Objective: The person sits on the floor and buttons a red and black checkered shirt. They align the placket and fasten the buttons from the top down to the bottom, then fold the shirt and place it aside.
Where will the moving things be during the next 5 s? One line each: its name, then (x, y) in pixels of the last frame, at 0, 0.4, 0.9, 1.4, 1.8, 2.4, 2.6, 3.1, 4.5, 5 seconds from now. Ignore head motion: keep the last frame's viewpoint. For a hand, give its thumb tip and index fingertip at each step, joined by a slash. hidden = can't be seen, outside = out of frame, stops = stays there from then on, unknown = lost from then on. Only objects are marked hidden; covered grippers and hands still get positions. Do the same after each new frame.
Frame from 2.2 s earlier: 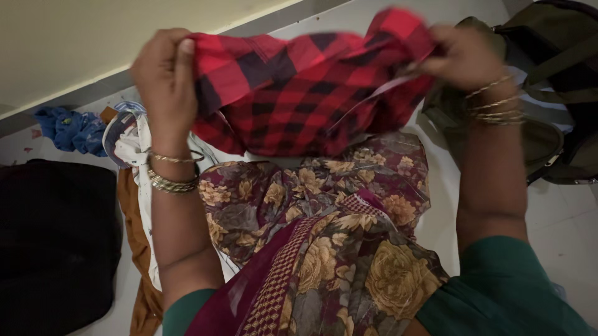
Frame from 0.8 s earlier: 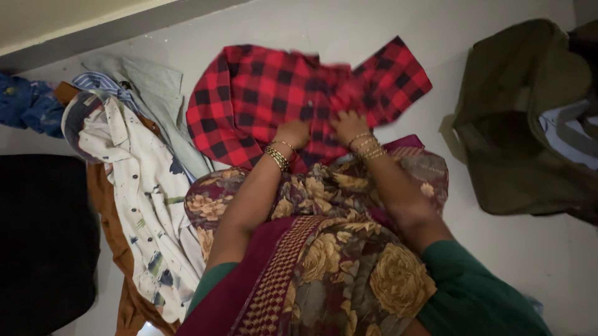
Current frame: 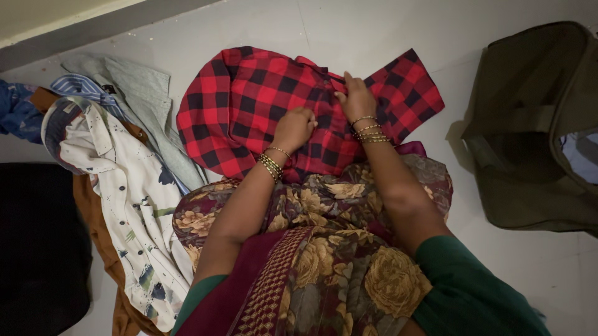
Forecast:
red and black checkered shirt: (294, 105) (298, 111) (300, 112) (303, 114) (307, 116) (309, 118) (309, 118) (309, 117) stops
left hand: (316, 123)/(311, 122) (311, 93)/(307, 85) (309, 86)/(311, 82) (316, 92)/(313, 89) (323, 99)/(321, 87) (319, 98)/(319, 94) stops
right hand: (338, 95)/(346, 74) (342, 82)/(340, 76) (333, 92)/(337, 78) (330, 99)/(327, 91) (330, 96)/(327, 91) (330, 99)/(330, 93) (329, 99)/(330, 95) (327, 101)/(329, 97) (331, 95)/(328, 93) (331, 98)/(330, 96)

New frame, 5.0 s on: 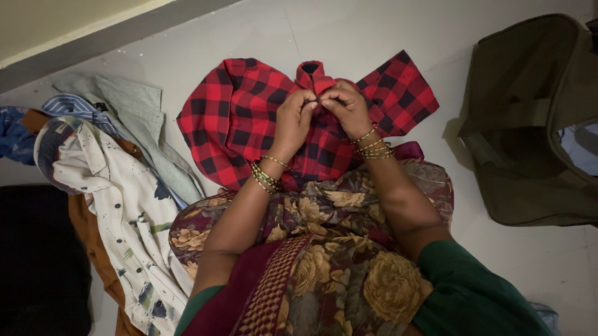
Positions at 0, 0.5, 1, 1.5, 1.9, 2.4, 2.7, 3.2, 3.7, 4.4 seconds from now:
red and black checkered shirt: (301, 119) (297, 118) (296, 119) (295, 119) (301, 121) (293, 117) (290, 116) (274, 124) (267, 120) (256, 127)
left hand: (313, 103)/(312, 100) (310, 104)/(309, 101) (313, 107)/(314, 101) (314, 110)/(311, 91) (257, 87)/(261, 73) (199, 99)/(207, 92) (217, 97)/(215, 90) (241, 104)/(240, 96) (273, 117)/(275, 108) (277, 107)/(273, 95)
right hand: (324, 103)/(323, 101) (318, 104)/(321, 94) (320, 104)/(320, 97) (321, 106)/(315, 99) (426, 71)/(459, 62) (405, 80)/(406, 86) (436, 64)/(457, 62) (332, 139)/(337, 135) (319, 99)/(318, 87) (330, 113)/(320, 116)

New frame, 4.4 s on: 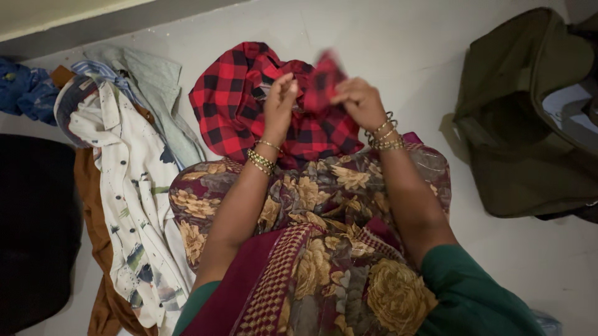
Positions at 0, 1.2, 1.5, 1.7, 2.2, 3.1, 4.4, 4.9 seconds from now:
left hand: (294, 87)/(291, 76) (325, 92)/(321, 58) (327, 90)/(334, 61) (336, 96)/(349, 72) (316, 87)/(320, 70) (330, 91)/(326, 88) (331, 86)/(327, 90) (329, 91)/(323, 94)
right hand: (345, 99)/(335, 100) (334, 99)/(331, 94) (346, 86)/(342, 88) (350, 86)/(347, 91) (342, 88)/(344, 91) (338, 91)/(341, 94) (341, 89)/(342, 90) (337, 93)/(341, 93)

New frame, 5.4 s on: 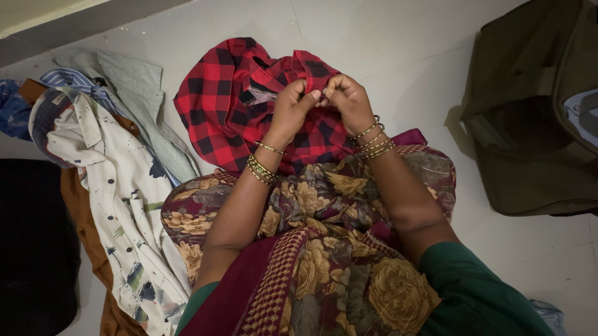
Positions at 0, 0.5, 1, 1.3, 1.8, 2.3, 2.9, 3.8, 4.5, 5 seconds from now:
red and black checkered shirt: (260, 108) (259, 108) (261, 108) (259, 107) (259, 107) (259, 106) (250, 112) (249, 115) (263, 104) (268, 99)
left hand: (318, 92)/(321, 93) (319, 92)/(308, 93) (321, 95)/(316, 93) (316, 90)/(311, 87) (316, 93)/(315, 91) (317, 94)/(317, 92) (317, 98)/(313, 91) (297, 123)/(298, 110) (249, 135)/(244, 135) (243, 127)/(243, 127)
right hand: (328, 89)/(328, 91) (327, 91)/(327, 93) (328, 91)/(328, 93) (327, 92)/(327, 90) (324, 94)/(324, 78) (325, 92)/(324, 84) (327, 94)/(327, 90) (318, 109)/(323, 111) (309, 134)/(293, 127) (311, 142)/(302, 133)

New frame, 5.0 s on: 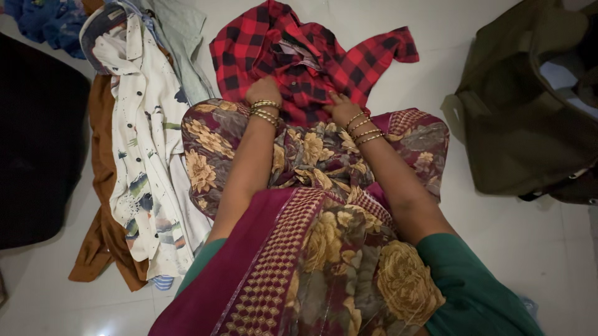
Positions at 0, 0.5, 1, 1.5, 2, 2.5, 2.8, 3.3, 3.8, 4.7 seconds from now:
red and black checkered shirt: (299, 65) (319, 67) (326, 66) (334, 68) (338, 71) (327, 67) (322, 68) (324, 66) (336, 60) (328, 53)
left hand: (270, 86)/(269, 87) (265, 48)/(256, 35) (300, 100)/(295, 93) (298, 70)/(289, 61) (286, 49)/(257, 29) (318, 87)/(295, 93) (309, 90)/(296, 86) (309, 66)/(294, 72) (365, 77)/(352, 40) (354, 50)/(349, 46)
right hand: (329, 116)/(321, 106) (341, 113)/(347, 92) (351, 112)/(352, 96) (346, 121)/(350, 108) (347, 122)/(349, 122) (346, 124)/(347, 124) (339, 126)/(344, 126) (343, 98)/(343, 82) (371, 62)/(366, 56) (363, 63)/(358, 61)

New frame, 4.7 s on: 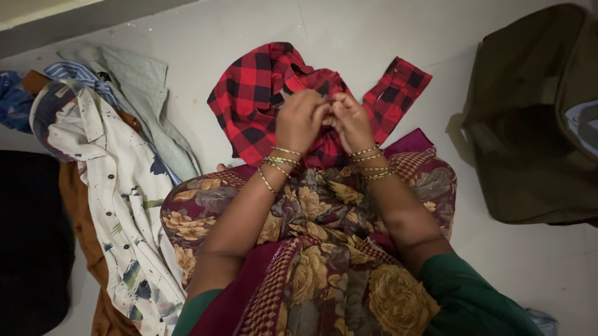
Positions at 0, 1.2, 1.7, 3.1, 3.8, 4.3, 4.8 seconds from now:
left hand: (325, 104)/(319, 101) (324, 111)/(318, 100) (323, 116)/(307, 107) (320, 107)/(315, 102) (322, 112)/(320, 106) (318, 111)/(316, 104) (316, 110)/(317, 105)
right hand: (338, 104)/(333, 102) (329, 108)/(321, 104) (333, 105)/(338, 104) (325, 110)/(329, 107) (332, 111)/(333, 110) (327, 113)/(329, 109) (326, 114)/(328, 109)

